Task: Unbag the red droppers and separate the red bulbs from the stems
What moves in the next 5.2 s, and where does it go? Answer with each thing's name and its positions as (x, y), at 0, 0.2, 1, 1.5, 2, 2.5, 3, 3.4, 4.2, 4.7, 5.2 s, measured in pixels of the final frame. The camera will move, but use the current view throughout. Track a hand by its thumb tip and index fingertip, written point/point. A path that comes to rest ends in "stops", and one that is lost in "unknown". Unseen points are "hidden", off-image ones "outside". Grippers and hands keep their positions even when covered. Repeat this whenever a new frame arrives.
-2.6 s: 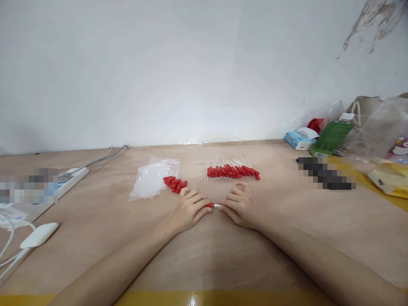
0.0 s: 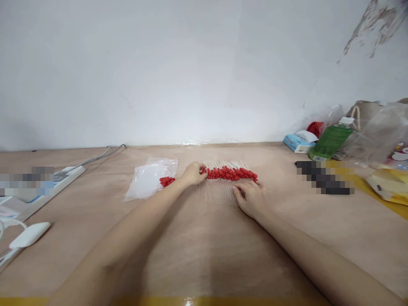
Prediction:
red dropper bulb: (203, 171) (198, 168) (199, 203) (203, 212) (203, 216) (184, 198) (164, 174) (166, 180) hidden hidden hidden
clear dropper stem: hidden hidden (215, 204) (215, 212) (215, 215) (229, 193) hidden hidden hidden hidden hidden
red dropper bulb: hidden (203, 174) (203, 174) (203, 174) (203, 174) (203, 174) (203, 174) (203, 174) (196, 169) (192, 196) (200, 210)
clear dropper stem: hidden hidden hidden hidden hidden hidden hidden hidden hidden (212, 188) (214, 209)
left hand: (207, 175)/(207, 171) (202, 171)/(203, 168) (196, 208)/(202, 201) (200, 212)/(204, 215) (199, 216)/(203, 219) (180, 200)/(185, 195) (161, 176)/(160, 169) (172, 178)/(174, 174) (199, 171)/(197, 168) (188, 200)/(189, 195) (200, 213)/(204, 205)
right hand: (235, 188)/(234, 191) (235, 188)/(233, 190) (217, 207)/(212, 200) (216, 212)/(212, 212) (217, 214)/(215, 216) (232, 194)/(230, 197) (244, 189)/(243, 188) (240, 190)/(238, 189) (239, 186)/(236, 185) (228, 197)/(227, 181) (216, 209)/(212, 208)

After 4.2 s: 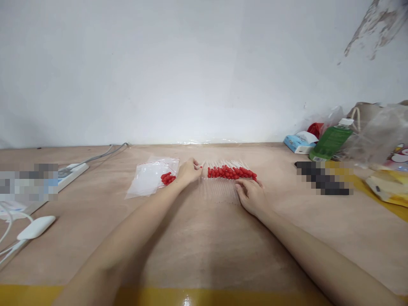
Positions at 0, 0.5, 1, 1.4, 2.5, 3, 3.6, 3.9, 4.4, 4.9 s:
red dropper bulb: (196, 167) (192, 193) (199, 206) (201, 211) (166, 160) (165, 176) hidden hidden hidden hidden
clear dropper stem: hidden (211, 186) (214, 206) (213, 212) (207, 180) hidden hidden hidden hidden hidden
red dropper bulb: hidden hidden hidden hidden hidden hidden hidden (208, 173) (203, 186) (196, 204)
left hand: (200, 169)/(198, 166) (188, 197)/(189, 193) (199, 209)/(204, 202) (199, 212)/(201, 214) (166, 162)/(163, 157) (173, 172)/(169, 173) (198, 174)/(196, 173) (211, 171)/(208, 170) unknown
right hand: (239, 185)/(236, 183) (227, 195)/(226, 180) (215, 206)/(211, 205) (215, 211)/(215, 213) (210, 181)/(207, 182) (190, 193)/(195, 191) (223, 177)/(224, 181) (234, 186)/(232, 186) (236, 190)/(235, 191) (221, 204)/(216, 193)

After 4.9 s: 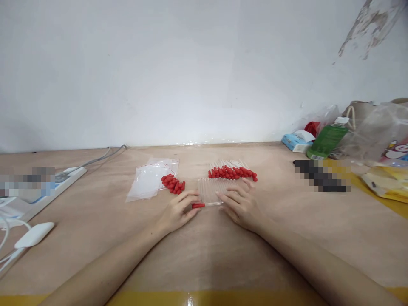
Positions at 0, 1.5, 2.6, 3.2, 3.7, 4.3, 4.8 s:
red dropper bulb: (198, 206) (176, 175) hidden hidden hidden hidden hidden
clear dropper stem: (215, 204) (203, 187) hidden hidden hidden hidden hidden
red dropper bulb: hidden hidden (209, 172) (205, 183) (202, 196) (206, 202) (185, 197)
clear dropper stem: hidden hidden hidden (205, 165) (218, 197) (216, 203) (231, 192)
left hand: (197, 207)/(200, 201) (178, 177)/(178, 176) (209, 174)/(209, 172) (203, 169)/(200, 162) (194, 201)/(198, 194) (207, 203)/(209, 199) (182, 196)/(186, 192)
right hand: (223, 205)/(218, 193) (204, 186)/(203, 190) (225, 200)/(224, 203) (227, 199)/(227, 203) (222, 204)/(216, 188) (220, 202)/(213, 201) (236, 192)/(232, 191)

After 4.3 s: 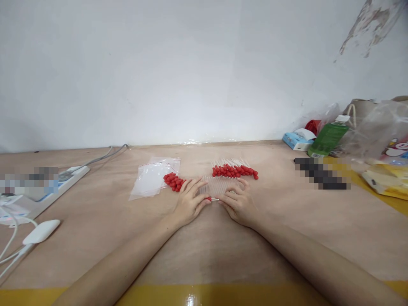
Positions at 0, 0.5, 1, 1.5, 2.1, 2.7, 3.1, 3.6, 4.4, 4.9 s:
red dropper bulb: (208, 199) (187, 194) (157, 164) (164, 173) hidden hidden hidden hidden hidden hidden
clear dropper stem: (218, 200) (233, 190) hidden hidden hidden hidden hidden hidden hidden hidden
red dropper bulb: hidden hidden hidden hidden hidden (216, 171) (204, 174) (209, 195) (208, 205) (192, 196)
clear dropper stem: hidden hidden hidden hidden hidden hidden (212, 158) (223, 195) (220, 205) (234, 196)
left hand: (209, 200)/(211, 197) (185, 193)/(188, 190) (163, 166)/(161, 162) (168, 169)/(166, 171) (209, 179)/(209, 174) (217, 168)/(219, 168) (201, 181)/(204, 179) (201, 199)/(207, 195) (207, 205)/(204, 208) (192, 196)/(195, 195)
right hand: (222, 199)/(215, 198) (238, 189)/(233, 189) (245, 188)/(240, 186) (240, 189)/(235, 187) (230, 188)/(227, 187) (230, 190)/(226, 181) (229, 187)/(228, 176) (225, 195)/(220, 192) (224, 204)/(224, 208) (235, 196)/(237, 203)

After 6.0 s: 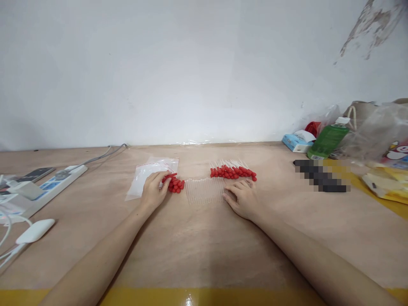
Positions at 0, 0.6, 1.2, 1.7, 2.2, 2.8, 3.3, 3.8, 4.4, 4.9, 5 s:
red dropper bulb: (171, 176) (164, 171) (168, 174) hidden hidden hidden hidden hidden hidden hidden hidden
red dropper bulb: hidden hidden hidden (212, 171) (194, 173) (207, 202) (206, 210) (188, 200) (165, 168) hidden hidden
clear dropper stem: hidden hidden hidden hidden (202, 164) (219, 203) (217, 209) (231, 190) hidden hidden hidden
left hand: (169, 178)/(173, 175) (162, 174)/(162, 170) (176, 170)/(177, 166) (214, 174)/(215, 172) (194, 177)/(196, 173) (200, 208)/(207, 201) (207, 212)/(205, 211) (185, 202)/(190, 197) (163, 170)/(162, 167) (181, 166)/(180, 164) (196, 171)/(195, 169)
right hand: (225, 194)/(225, 190) (225, 194)/(224, 188) (225, 194)/(225, 183) (228, 194)/(226, 185) (228, 194)/(226, 182) (222, 204)/(217, 200) (221, 209)/(220, 211) (237, 192)/(235, 193) (232, 192)/(230, 190) (228, 194)/(227, 187) (229, 193)/(227, 185)

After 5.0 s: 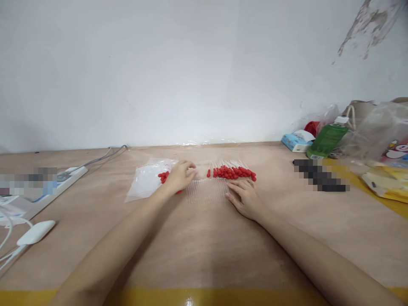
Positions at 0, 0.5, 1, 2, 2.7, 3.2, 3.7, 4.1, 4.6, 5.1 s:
red dropper bulb: (208, 173) (208, 171) (193, 192) (206, 210) (207, 213) (192, 191) (165, 167) (161, 173) hidden hidden
clear dropper stem: hidden hidden (212, 185) (218, 210) (219, 213) (234, 186) hidden hidden hidden hidden
left hand: (195, 172)/(194, 169) (210, 174)/(207, 169) (191, 193)/(194, 190) (204, 209)/(204, 210) (202, 210)/(203, 214) (186, 195)/(193, 186) (163, 171)/(161, 168) (160, 166)/(160, 171) (204, 174)/(202, 173) (210, 168)/(209, 166)
right hand: (228, 194)/(226, 186) (230, 192)/(226, 182) (231, 192)/(230, 176) (220, 210)/(217, 210) (223, 213)/(222, 215) (240, 189)/(237, 187) (231, 193)/(229, 190) (231, 194)/(228, 189) (231, 194)/(227, 182) (231, 193)/(228, 181)

